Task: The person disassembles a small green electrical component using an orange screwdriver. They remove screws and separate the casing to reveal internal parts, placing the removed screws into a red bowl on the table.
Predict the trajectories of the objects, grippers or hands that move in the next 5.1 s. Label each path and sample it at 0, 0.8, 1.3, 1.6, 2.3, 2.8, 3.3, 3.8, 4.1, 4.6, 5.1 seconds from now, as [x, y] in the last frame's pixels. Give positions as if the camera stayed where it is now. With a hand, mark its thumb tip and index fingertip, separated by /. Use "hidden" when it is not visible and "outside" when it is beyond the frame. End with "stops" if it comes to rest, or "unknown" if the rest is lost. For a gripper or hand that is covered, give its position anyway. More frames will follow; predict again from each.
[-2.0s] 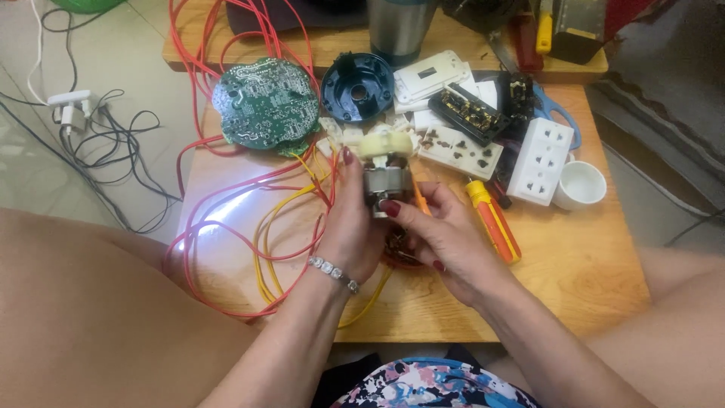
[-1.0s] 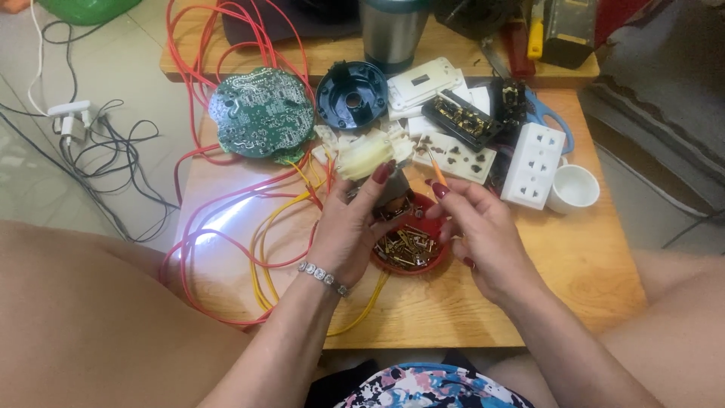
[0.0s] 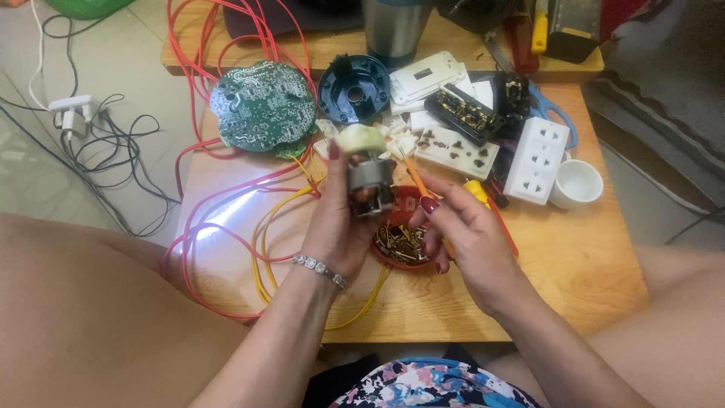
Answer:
small electric motor with cream plastic gear housing: [368, 170] [402, 186] [405, 169] [365, 175] [346, 170] [355, 169] [362, 174] [356, 174] [362, 172] [363, 174] [368, 174]
thin orange screwdriver: [419, 184] [453, 200] [440, 214] [435, 202] [422, 201] [423, 202] [427, 207] [430, 211] [433, 221] [427, 211] [440, 224]
left hand: [335, 137]/[372, 150] [413, 213]/[410, 156] [406, 154]/[353, 130] [342, 150]/[365, 153] [362, 159]/[346, 156] [377, 155]/[358, 155] [384, 162]/[362, 163] [370, 171]/[352, 159] [407, 162]/[342, 156] [414, 165]/[348, 158] [401, 168]/[341, 158]
right hand: [432, 201]/[420, 176] [439, 159]/[428, 182] [432, 168]/[414, 191] [434, 179]/[414, 190] [439, 213]/[425, 193] [442, 215]/[426, 195] [443, 228]/[435, 204] [435, 228]/[426, 202] [442, 223]/[426, 218] [440, 226]/[431, 211] [445, 220]/[431, 247]

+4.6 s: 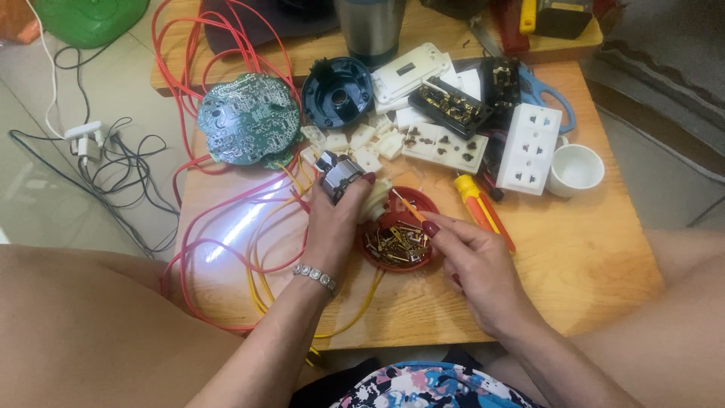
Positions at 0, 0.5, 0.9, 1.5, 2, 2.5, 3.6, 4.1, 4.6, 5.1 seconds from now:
thin orange screwdriver: [418, 215] [431, 228] [423, 217] [426, 224] [426, 225] [428, 219] [437, 229] [436, 229] [444, 192] [439, 177]
left hand: [395, 172]/[339, 167] [385, 176]/[332, 169] [381, 174]/[328, 172] [373, 182]/[338, 172] [374, 181]/[336, 173] [374, 181]/[333, 171] [388, 179]/[335, 173] [385, 177]/[335, 173] [383, 175]/[334, 172] [391, 174]/[339, 172]
right hand: [431, 230]/[423, 215] [435, 224]/[423, 252] [429, 236]/[428, 224] [444, 235]/[417, 237] [446, 239]/[432, 258] [448, 233]/[440, 252] [430, 246]/[429, 217] [430, 250]/[430, 229] [425, 210]/[422, 231] [411, 198]/[410, 196]

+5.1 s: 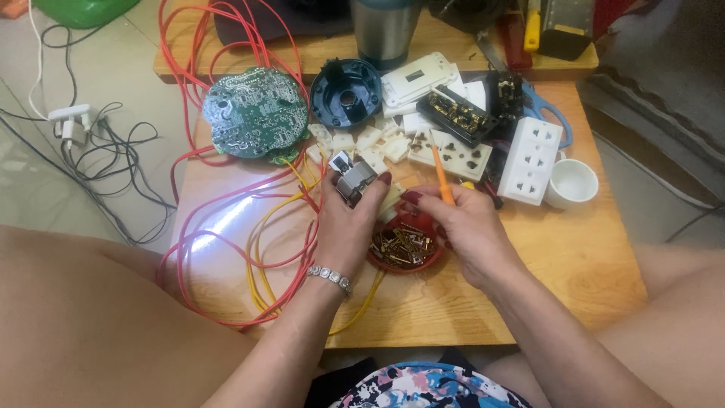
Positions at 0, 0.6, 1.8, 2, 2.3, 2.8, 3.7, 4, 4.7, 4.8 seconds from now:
small electric motor with cream plastic gear housing: [362, 184] [350, 183] [350, 175] [349, 175] [351, 175] [351, 180] stops
thin orange screwdriver: [442, 179] [425, 200] [417, 217] [422, 211] [422, 223] [411, 200] [413, 204] [413, 205] stops
left hand: [397, 173]/[340, 169] [329, 165]/[352, 164] [326, 159]/[342, 158] [332, 159]/[347, 164] [341, 156]/[349, 162] [334, 151]/[351, 171] [371, 168]/[350, 169] [371, 172]/[352, 176] [374, 178]/[353, 175] [377, 179]/[354, 175]
right hand: [414, 198]/[412, 195] [418, 227]/[413, 219] [413, 240]/[411, 226] [415, 237]/[415, 229] [413, 251]/[419, 244] [434, 222]/[414, 196] [433, 213]/[415, 198] [422, 226]/[408, 196] [427, 230]/[420, 204] [427, 233]/[416, 208]

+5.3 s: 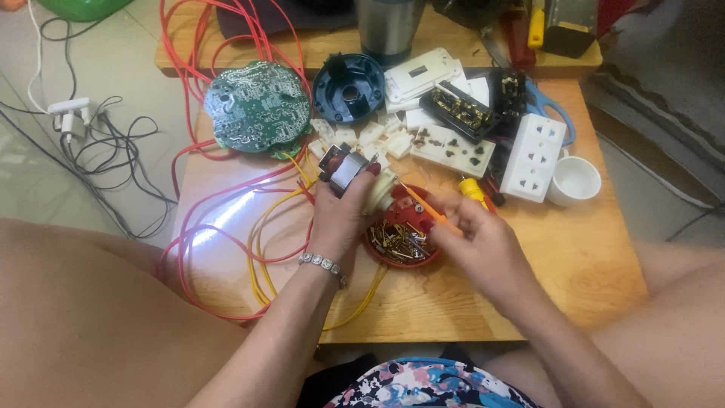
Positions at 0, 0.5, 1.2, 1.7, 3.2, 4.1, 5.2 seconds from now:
thin orange screwdriver: [435, 215] [436, 229] [430, 208] [432, 207] [425, 182] [428, 184] [426, 172]
left hand: [383, 170]/[349, 166] [389, 167]/[354, 169] [390, 167]/[356, 167] [389, 168]/[356, 167] [400, 172]/[361, 168] stops
right hand: [430, 227]/[428, 203] [437, 216]/[421, 221] [440, 227]/[432, 210] [437, 226]/[432, 206] [412, 197]/[411, 205] [414, 195]/[422, 203] [409, 190]/[413, 194]

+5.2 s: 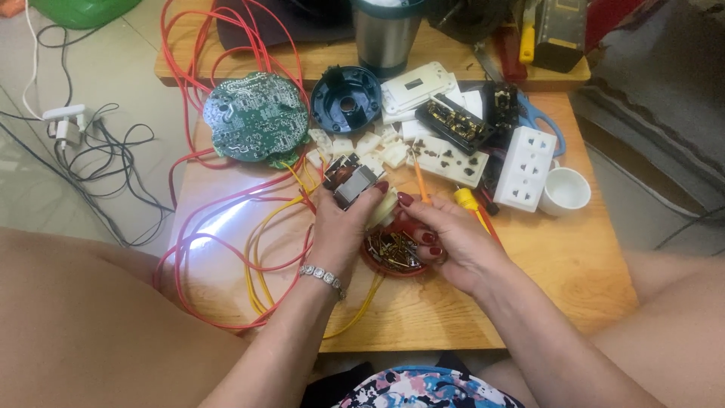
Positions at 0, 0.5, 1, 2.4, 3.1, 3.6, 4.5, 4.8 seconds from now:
thin orange screwdriver: [420, 182] [421, 185] [412, 182] [419, 186] [438, 187] [434, 195] [413, 221] [418, 221]
left hand: [393, 183]/[357, 177] [399, 184]/[363, 178] [396, 189]/[359, 179] [396, 190]/[363, 177] [388, 180]/[356, 173] [380, 174]/[359, 184] [360, 168]/[355, 182] [354, 171]/[353, 184]
right hand: [403, 200]/[407, 204] [398, 203]/[402, 204] [405, 191]/[401, 212] [396, 198]/[401, 210] [418, 204]/[425, 210] [422, 214]/[426, 212] [425, 240]/[417, 220] [425, 237]/[410, 228]

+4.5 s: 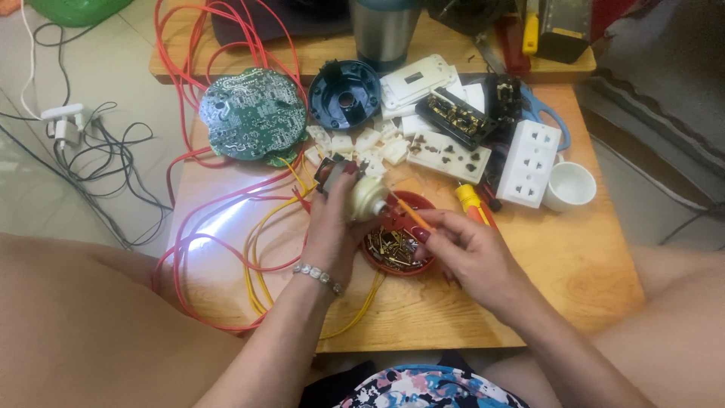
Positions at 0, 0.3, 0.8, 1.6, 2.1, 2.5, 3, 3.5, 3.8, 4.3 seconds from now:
small electric motor with cream plastic gear housing: [351, 188] [352, 184] [360, 184] [356, 180] [356, 178] [358, 174] [357, 181] [361, 178] [383, 173] [373, 183]
thin orange screwdriver: [413, 215] [418, 215] [413, 185] [415, 184] [415, 183] [417, 182] [406, 183] [411, 179] [429, 184] [423, 190]
left hand: [359, 161]/[354, 176] [353, 164]/[353, 178] [375, 166]/[355, 162] [364, 158]/[343, 165] [358, 171]/[355, 166] [371, 157]/[351, 160] [360, 148]/[366, 158] [337, 152]/[363, 159] [366, 162]/[374, 169] [350, 160]/[376, 165]
right hand: [426, 235]/[417, 214] [426, 231]/[410, 223] [384, 183]/[390, 202] [377, 182]/[388, 203] [374, 183]/[388, 203] [376, 177]/[390, 202] [377, 182]/[387, 213] [415, 189]/[399, 202] [398, 185]/[405, 184] [385, 210]/[402, 173]

